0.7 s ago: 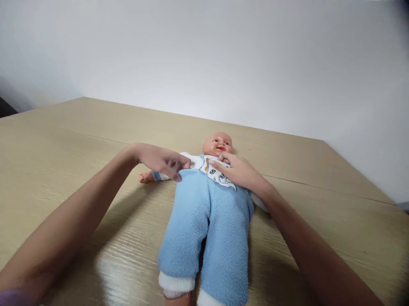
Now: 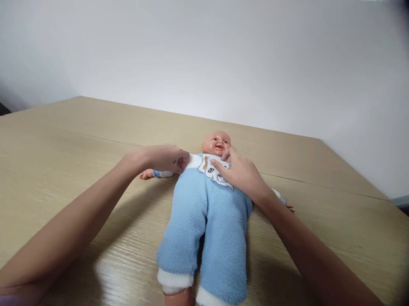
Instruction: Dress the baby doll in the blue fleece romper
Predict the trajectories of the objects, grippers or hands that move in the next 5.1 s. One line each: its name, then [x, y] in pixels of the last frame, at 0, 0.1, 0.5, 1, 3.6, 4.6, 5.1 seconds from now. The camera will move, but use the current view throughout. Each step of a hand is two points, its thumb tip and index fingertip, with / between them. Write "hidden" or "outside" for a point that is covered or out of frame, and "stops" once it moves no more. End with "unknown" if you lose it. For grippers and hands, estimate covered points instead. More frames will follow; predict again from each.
blue fleece romper: [208, 208] [208, 209] [207, 214] [206, 215] [201, 210] [201, 213] [202, 213]
left hand: [179, 171]/[180, 170] [180, 167]/[181, 168] [243, 180]/[240, 170] [254, 178]/[253, 177] [227, 160]/[231, 156] [235, 163]/[231, 160] [248, 175]/[245, 171]
right hand: [213, 160]/[221, 159] [219, 163]/[227, 159] [268, 210]/[273, 201] [273, 190]/[276, 180] [247, 168]/[239, 174] [273, 196]/[277, 184] [241, 197]/[245, 206]

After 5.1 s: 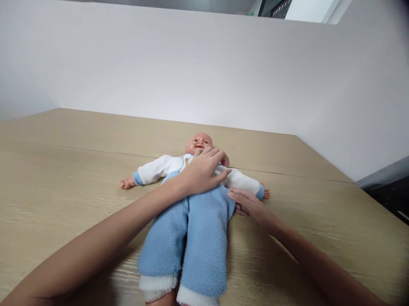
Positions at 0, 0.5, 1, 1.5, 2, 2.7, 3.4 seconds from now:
baby doll in white top: [196, 187] [196, 187] [196, 187] [196, 187] [195, 188] [188, 186] [174, 176]
blue fleece romper: [190, 212] [190, 213] [190, 212] [191, 212] [190, 213] [179, 218] [167, 207]
left hand: [229, 171]/[227, 168] [231, 185]/[222, 183] [227, 177]/[225, 174] [237, 185]/[236, 169] [236, 179]/[232, 170] [201, 142]/[204, 139] [159, 128]/[175, 129]
right hand: [225, 192]/[230, 201] [224, 189]/[227, 188] [247, 192]/[250, 182] [251, 194]/[257, 183] [240, 196]/[243, 180] [215, 200]/[207, 191] [188, 180]/[183, 181]

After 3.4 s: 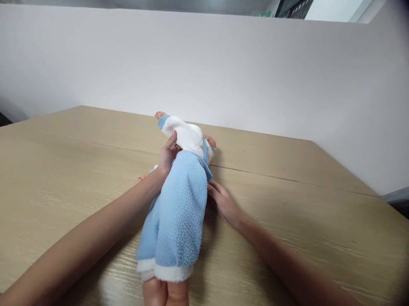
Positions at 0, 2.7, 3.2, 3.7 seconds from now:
right hand: [202, 182]/[197, 183] [213, 207]/[223, 214] [236, 218]/[254, 230] [243, 225]/[254, 230]

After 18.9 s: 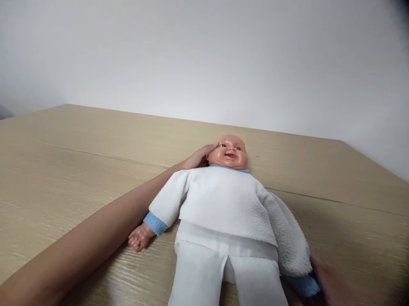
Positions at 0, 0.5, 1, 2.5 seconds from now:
baby doll in white top: [227, 234] [227, 232] [223, 223] [221, 205]
left hand: [220, 142]/[233, 151] [219, 142]/[232, 153] [201, 139]/[212, 145] unknown

